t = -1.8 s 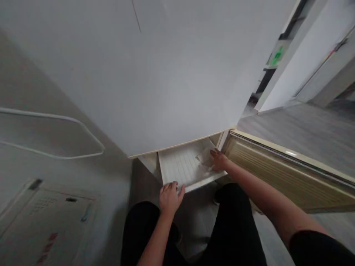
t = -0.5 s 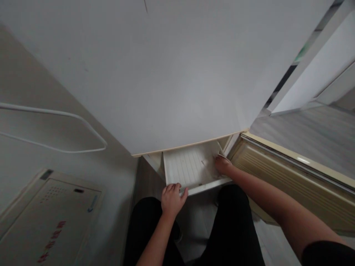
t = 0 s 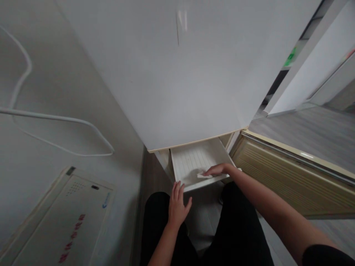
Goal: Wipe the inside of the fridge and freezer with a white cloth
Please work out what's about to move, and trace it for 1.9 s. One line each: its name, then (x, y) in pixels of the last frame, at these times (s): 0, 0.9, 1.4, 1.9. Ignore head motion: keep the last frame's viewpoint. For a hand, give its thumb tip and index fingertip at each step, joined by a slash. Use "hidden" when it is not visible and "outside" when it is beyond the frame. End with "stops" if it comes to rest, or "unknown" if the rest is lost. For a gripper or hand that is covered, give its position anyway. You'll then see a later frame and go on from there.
white cloth: (204, 176) (181, 190) (222, 177) (226, 178)
left hand: (189, 195)/(185, 183) (169, 201)/(163, 189) (181, 200)/(174, 190) (196, 195)/(190, 191)
right hand: (203, 175)/(208, 180) (174, 211)/(173, 204) (213, 185)/(214, 177) (226, 177)/(220, 176)

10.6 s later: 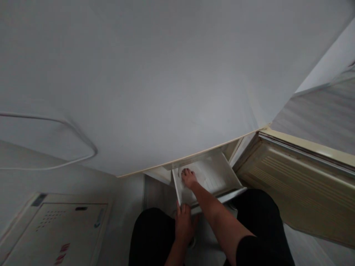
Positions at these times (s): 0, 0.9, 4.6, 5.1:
white cloth: (187, 176) (187, 181) (176, 185) (182, 196)
right hand: (184, 179)/(182, 175) (187, 191)/(183, 188) (172, 177)/(174, 170) (187, 202)/(190, 205)

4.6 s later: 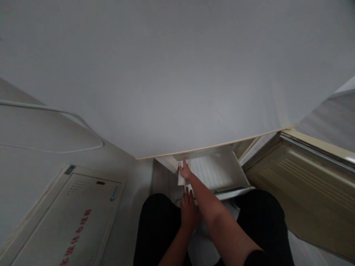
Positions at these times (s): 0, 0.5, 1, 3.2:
white cloth: (182, 174) (187, 186) hidden (212, 181)
right hand: (179, 167)/(182, 161) (192, 192)/(194, 196) unknown

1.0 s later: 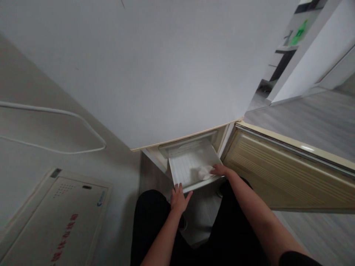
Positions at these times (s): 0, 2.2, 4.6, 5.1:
white cloth: hidden (198, 172) hidden (187, 185)
left hand: (190, 190)/(180, 183) (188, 189)/(182, 186) (185, 187)/(188, 190) (182, 181)/(193, 178)

